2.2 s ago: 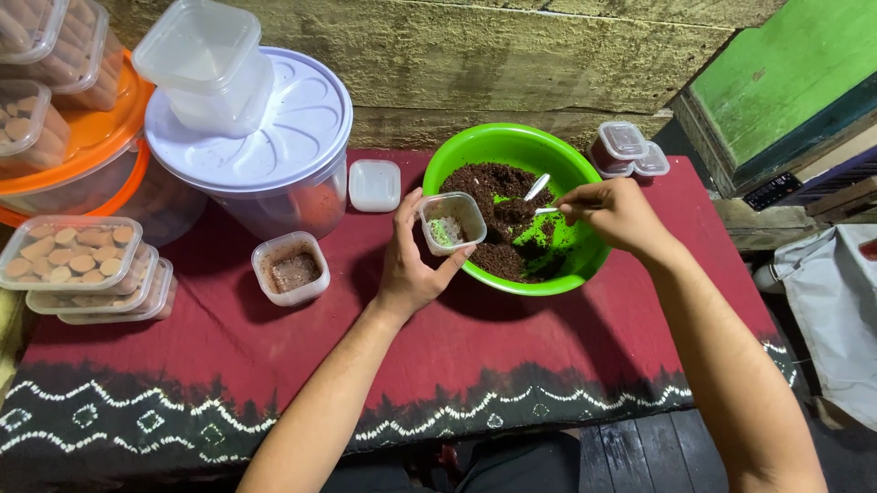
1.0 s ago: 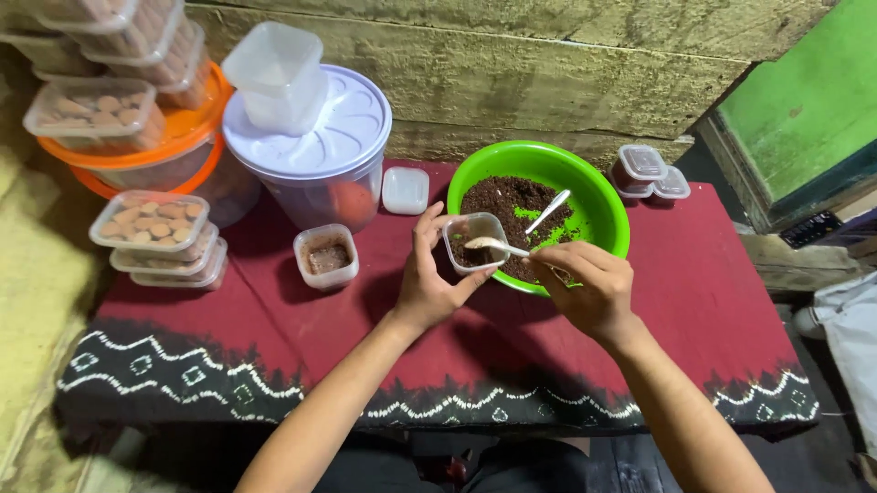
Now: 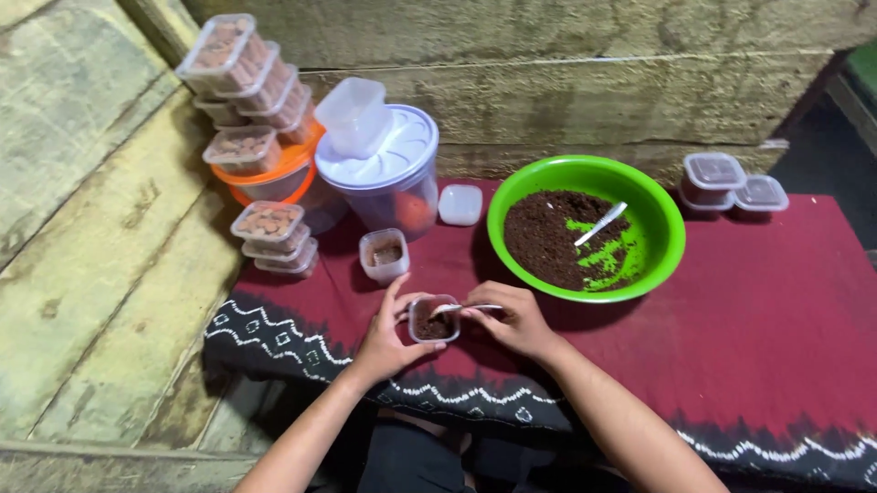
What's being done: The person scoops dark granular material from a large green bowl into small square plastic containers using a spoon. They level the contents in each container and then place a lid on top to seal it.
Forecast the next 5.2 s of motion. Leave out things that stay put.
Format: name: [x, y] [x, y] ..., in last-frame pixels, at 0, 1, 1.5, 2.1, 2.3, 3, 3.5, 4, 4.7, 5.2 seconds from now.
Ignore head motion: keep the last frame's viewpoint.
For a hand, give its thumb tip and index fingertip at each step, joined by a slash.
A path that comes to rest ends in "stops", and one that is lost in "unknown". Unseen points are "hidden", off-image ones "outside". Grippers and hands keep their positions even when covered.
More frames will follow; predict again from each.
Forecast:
white spoon with crumb-coated bowl: [463, 307] [467, 299] [451, 304] [441, 307] [441, 310] [443, 310] [449, 314] [452, 317] [443, 319] [442, 315]
right hand: [464, 309]/[461, 307] [476, 300]/[474, 298] [458, 304]/[460, 306] [448, 314]/[449, 314] [445, 317]/[448, 316] [446, 320]/[450, 319] [452, 324]/[455, 324] [455, 329]/[457, 325] [441, 328]/[446, 330] [444, 327]/[446, 323]

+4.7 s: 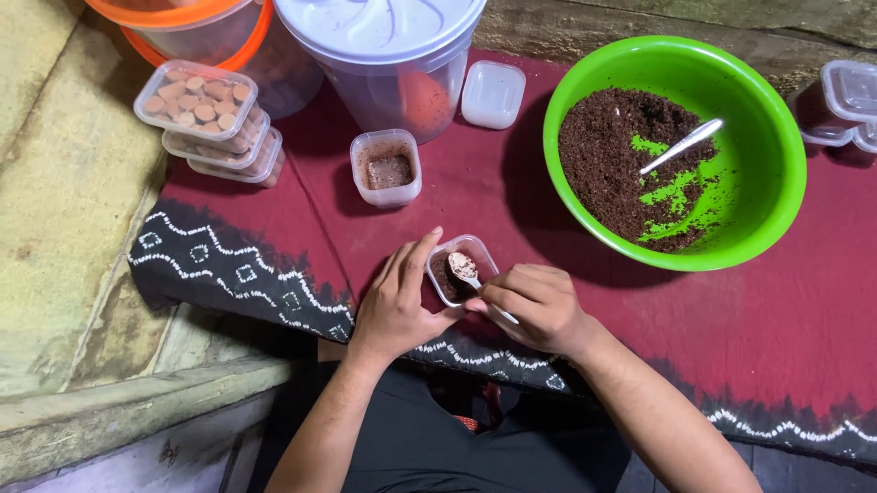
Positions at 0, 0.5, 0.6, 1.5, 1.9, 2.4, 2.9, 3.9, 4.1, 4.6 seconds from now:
small clear square plastic container: [462, 270] [458, 256] [459, 256] [458, 256] [458, 258] [458, 257] [458, 258] [459, 258] [452, 256] [444, 258]
white spoon with crumb-coated bowl: [477, 283] [472, 274] [471, 274] [473, 268] [473, 273] [473, 273] [469, 276] [480, 286] [473, 282] [455, 276]
left hand: [476, 298]/[439, 228] [460, 302]/[422, 207] [476, 302]/[422, 206] [471, 305]/[430, 208] [463, 305]/[428, 211] [458, 302]/[424, 207] [454, 296]/[427, 205] [465, 300]/[423, 205] [458, 296]/[421, 206] [453, 297]/[414, 204]
right hand: [475, 299]/[479, 298] [476, 293]/[476, 285] [478, 293]/[478, 288] [478, 280]/[475, 283] [478, 291]/[475, 290] [481, 293]/[478, 292] [475, 293]/[471, 290] [483, 298]/[479, 297] [477, 304]/[478, 291] [461, 297]/[463, 286]

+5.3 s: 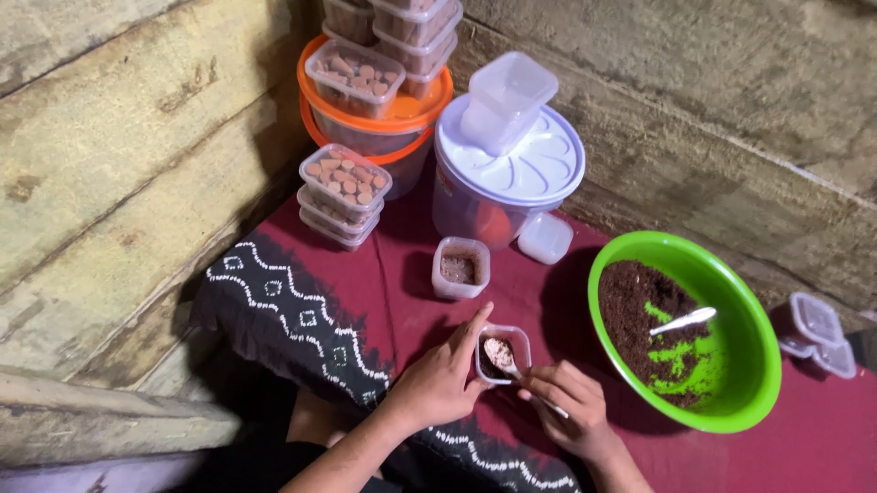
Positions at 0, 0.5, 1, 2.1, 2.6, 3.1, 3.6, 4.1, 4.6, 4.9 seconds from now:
small clear square plastic container: [503, 353] [506, 354] [507, 357] [531, 336] [530, 334] [535, 330] stops
white spoon with crumb-coated bowl: [517, 373] [519, 372] [523, 377] [546, 356] [545, 354] [549, 349] [553, 350] stops
left hand: [489, 384]/[488, 303] [499, 389]/[491, 302] [494, 390]/[492, 308] [516, 371]/[544, 308] [517, 369]/[549, 303] [513, 360]/[551, 291] [519, 302]/[528, 282] [531, 307]/[536, 297] [516, 304]/[541, 312] [514, 300]/[536, 299]
right hand: [520, 392]/[520, 383] [522, 393]/[525, 384] [524, 396]/[528, 387] [544, 368]/[549, 366] [545, 369]/[547, 363] [546, 365]/[550, 359] [553, 363]/[556, 357] stops

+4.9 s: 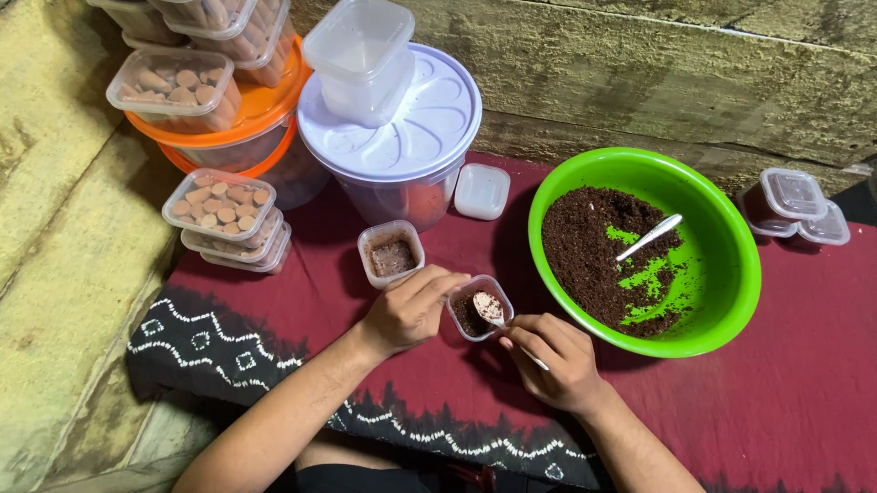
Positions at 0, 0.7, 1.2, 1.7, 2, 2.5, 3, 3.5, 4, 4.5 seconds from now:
left hand: [447, 283]/[466, 277] [480, 341]/[486, 263] [472, 354]/[493, 275] [478, 348]/[493, 272] [474, 349]/[487, 266] [474, 353]/[487, 264] [482, 359]/[491, 267] [480, 362]/[493, 269] [479, 363]/[492, 269] [476, 349]/[491, 271]

